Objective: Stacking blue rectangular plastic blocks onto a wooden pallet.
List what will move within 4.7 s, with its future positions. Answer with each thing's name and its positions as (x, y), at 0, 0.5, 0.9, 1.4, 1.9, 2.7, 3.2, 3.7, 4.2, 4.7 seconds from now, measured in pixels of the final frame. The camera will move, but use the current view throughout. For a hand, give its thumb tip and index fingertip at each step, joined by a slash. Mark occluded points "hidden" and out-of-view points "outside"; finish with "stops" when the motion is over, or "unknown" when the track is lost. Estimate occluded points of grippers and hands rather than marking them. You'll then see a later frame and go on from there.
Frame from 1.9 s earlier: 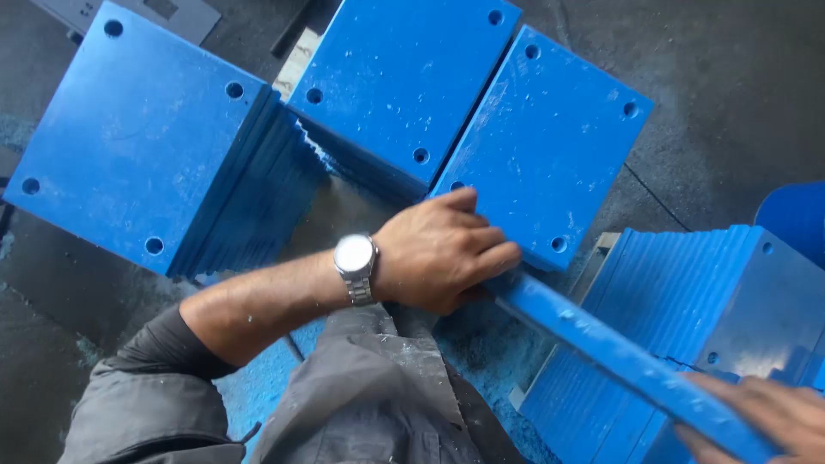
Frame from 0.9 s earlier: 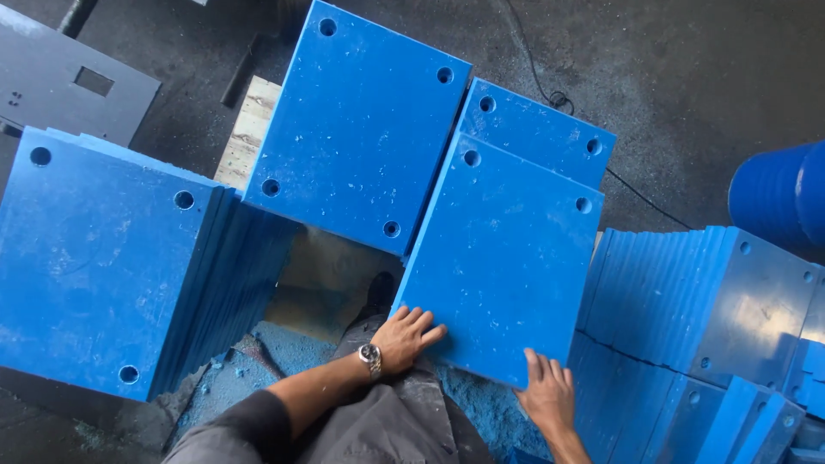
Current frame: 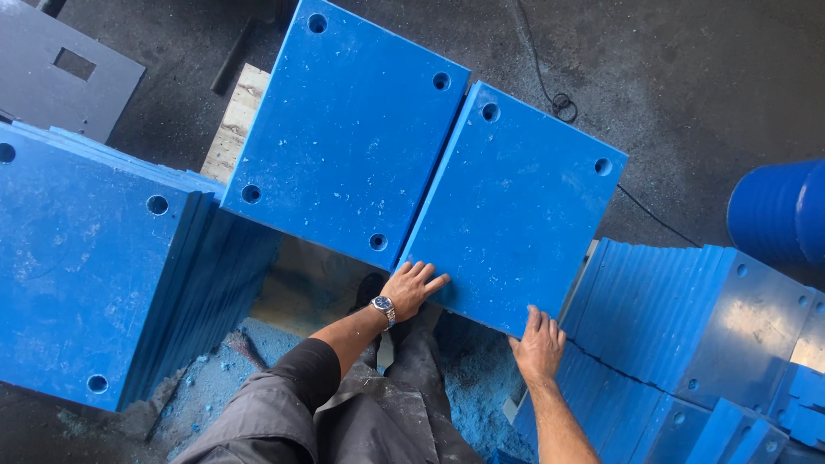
blue plastic plate with four corner holes: (513, 210) (515, 203) (513, 205) (499, 201) (503, 206) stops
left hand: (417, 290)/(449, 276) (417, 284)/(449, 268) (421, 285)/(449, 269) (394, 335)/(386, 319) (264, 382)/(263, 388) (318, 263)/(317, 266) (314, 242)/(333, 232) (316, 244)/(337, 233) (310, 239)/(338, 222) (323, 330)/(335, 330)
right hand: (511, 338)/(531, 307) (515, 329)/(535, 297) (513, 332)/(530, 311) (513, 336)/(525, 317) (500, 327)/(531, 306) (468, 119)/(480, 103) (383, 27)/(404, 43) (387, 28)/(407, 44) (380, 30)/(407, 39) (393, 118)/(407, 89)

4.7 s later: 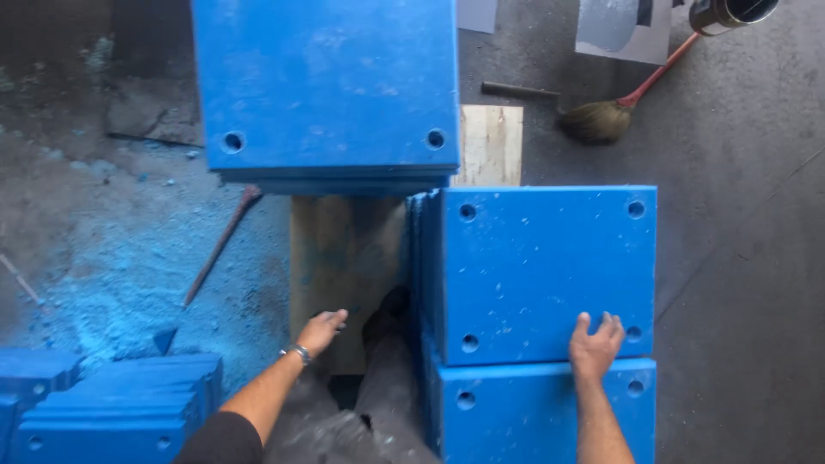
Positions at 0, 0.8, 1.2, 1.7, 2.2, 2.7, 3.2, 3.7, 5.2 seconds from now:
left hand: (344, 311)/(344, 318) (195, 353)/(203, 358) (209, 346)/(215, 349) (226, 355)/(228, 359) (327, 372)/(326, 372) outside outside/(387, 457) outside outside/(474, 462)
right hand: (587, 313)/(615, 313) outside/(440, 463) outside outside outside outside outside outside outside

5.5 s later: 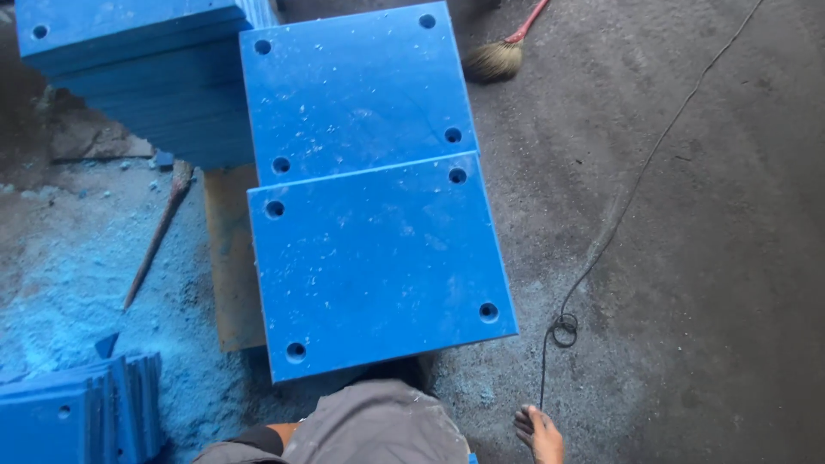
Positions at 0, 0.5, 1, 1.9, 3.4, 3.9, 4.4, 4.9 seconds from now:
left hand: (307, 365)/(313, 358) (312, 449)/(315, 441) (428, 451)/(424, 446) (555, 288)/(543, 293) (505, 128)/(507, 141) (468, 79)/(470, 90) (441, 44)/(447, 54) (455, 27)/(462, 41)
right hand: (532, 409)/(522, 409) (527, 457)/(517, 459) (557, 455)/(545, 456) (694, 345)/(681, 354) outside outside outside outside

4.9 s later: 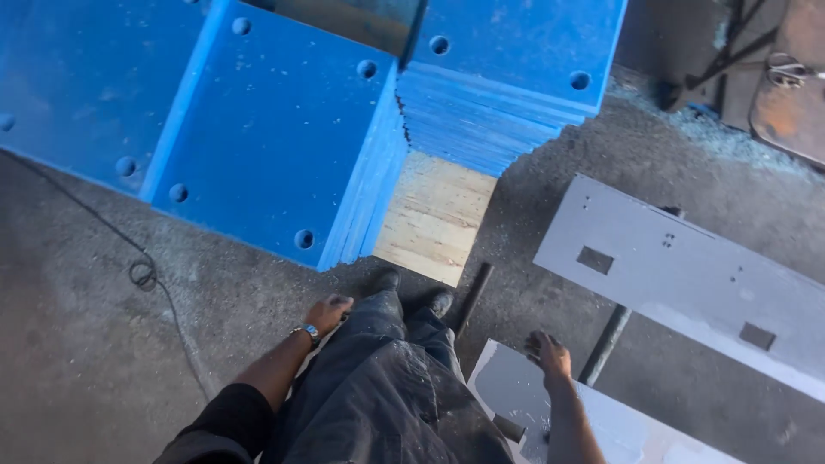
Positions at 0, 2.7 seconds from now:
right hand: (539, 332)/(531, 334) (430, 380)/(429, 390)

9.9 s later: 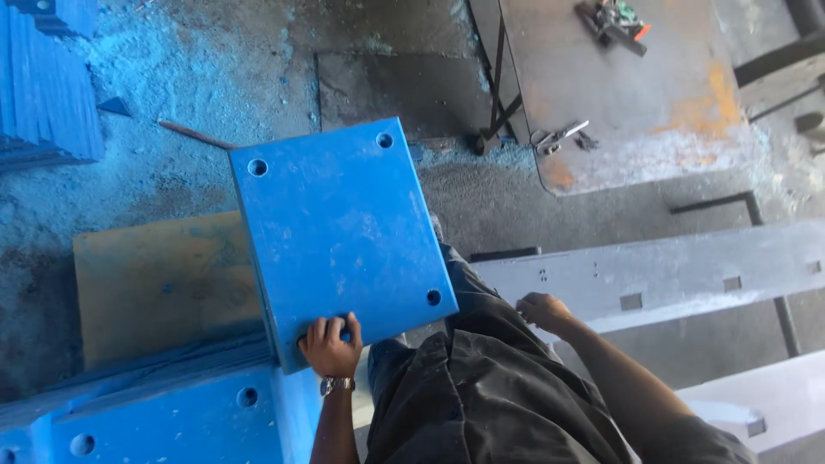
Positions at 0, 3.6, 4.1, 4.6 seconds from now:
blue plastic plate with four corner holes: (343, 240) (376, 251) (373, 235) (368, 237)
left hand: (349, 313)/(344, 328) (409, 335)/(416, 348) (411, 337)/(429, 330) (431, 335)/(442, 333)

